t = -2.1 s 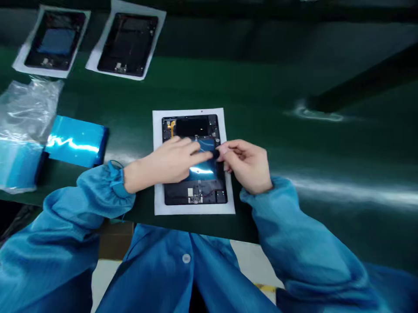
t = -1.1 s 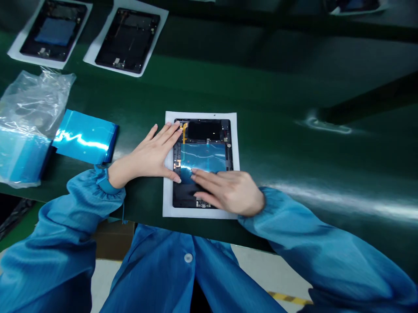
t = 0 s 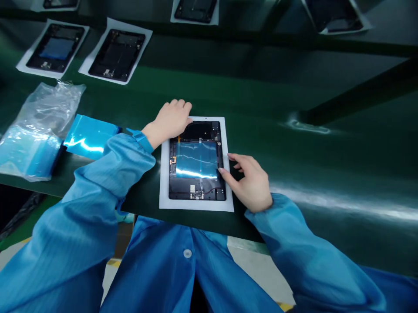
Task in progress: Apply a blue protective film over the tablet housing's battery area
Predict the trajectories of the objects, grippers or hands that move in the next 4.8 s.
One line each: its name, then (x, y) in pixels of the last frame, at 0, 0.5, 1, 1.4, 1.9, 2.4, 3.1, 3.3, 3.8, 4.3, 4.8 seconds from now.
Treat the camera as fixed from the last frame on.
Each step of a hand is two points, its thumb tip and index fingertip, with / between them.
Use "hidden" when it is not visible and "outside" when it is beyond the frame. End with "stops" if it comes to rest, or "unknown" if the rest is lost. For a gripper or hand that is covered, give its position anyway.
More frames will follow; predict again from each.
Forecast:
black tablet housing on white sheet: (197, 161) (202, 136) (224, 71) (211, 66) stops
black tablet housing on white sheet: (118, 55) (118, 55) (99, 47) (125, 49) (181, 145) (201, 181) stops
blue protective film: hidden hidden hidden hidden hidden (94, 140) (114, 155) (133, 163) (113, 154) (116, 135) (159, 160)
left hand: (189, 119)/(188, 111) (184, 81)/(183, 86) (126, 89)/(113, 76) (131, 87)/(125, 76) (116, 136)/(103, 131) (108, 143)/(103, 145) (116, 156)/(107, 162) (141, 186)/(132, 189) (96, 145)/(90, 145) (99, 142)/(87, 142) (145, 173)/(140, 179)
right hand: (222, 167)/(224, 155) (230, 142)/(230, 155) (248, 68)/(249, 80) (158, 67)/(153, 85) (202, 141)/(196, 147) (230, 179)/(236, 166) (125, 196)/(134, 166) (122, 199)/(130, 174) (152, 196)/(151, 194) unknown

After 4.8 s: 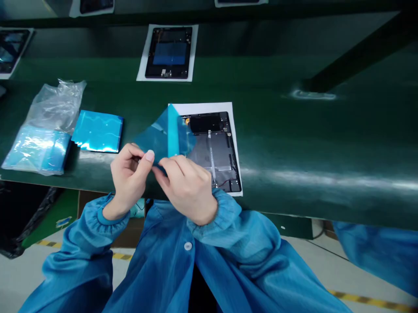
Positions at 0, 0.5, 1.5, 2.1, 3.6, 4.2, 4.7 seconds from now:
blue protective film: (165, 139) (191, 152) (226, 152) (229, 155) (222, 155) (220, 155) (209, 155)
left hand: (153, 151)/(148, 159) (185, 151)/(172, 144) (185, 168)/(184, 164) (187, 164)/(185, 162) (187, 163)/(184, 161) (187, 163)/(185, 160) (201, 148)/(205, 144)
right hand: (155, 166)/(160, 166) (210, 156)/(209, 158) (227, 142)/(236, 142) (229, 144)/(236, 143) (224, 139)/(232, 142) (224, 138)/(231, 139) (245, 124)/(248, 129)

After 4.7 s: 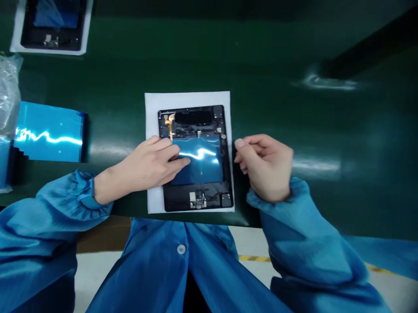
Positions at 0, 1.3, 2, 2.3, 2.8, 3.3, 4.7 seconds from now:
black tablet housing on white sheet: (195, 157) (195, 157) (195, 157) (195, 157) (195, 157) (195, 157) (189, 166)
right hand: (234, 142)/(238, 147) (179, 197)/(177, 178) (211, 194)/(204, 186) (211, 171)/(205, 157) (193, 179)/(190, 162) (175, 202)/(172, 183) (217, 168)/(217, 155)

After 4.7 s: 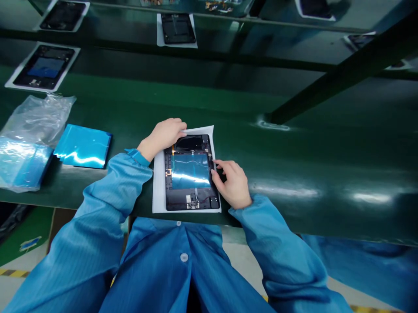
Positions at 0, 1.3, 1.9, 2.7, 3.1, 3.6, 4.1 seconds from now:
black tablet housing on white sheet: (190, 172) (190, 154) (191, 155) (180, 148) (178, 146) (179, 142) (205, 81)
blue protective film: (190, 171) (190, 159) (191, 160) (181, 151) (179, 149) (180, 148) (205, 84)
left hand: (183, 134)/(182, 134) (179, 109)/(173, 113) (182, 109)/(175, 113) (167, 96)/(159, 105) (161, 102)/(158, 106) (164, 95)/(159, 100) (155, 109)/(151, 107)
right hand: (213, 171)/(212, 161) (205, 142)/(206, 140) (207, 140)/(208, 141) (203, 166)/(204, 162) (201, 167)/(203, 158) (202, 166)/(202, 160) (218, 95)/(218, 99)

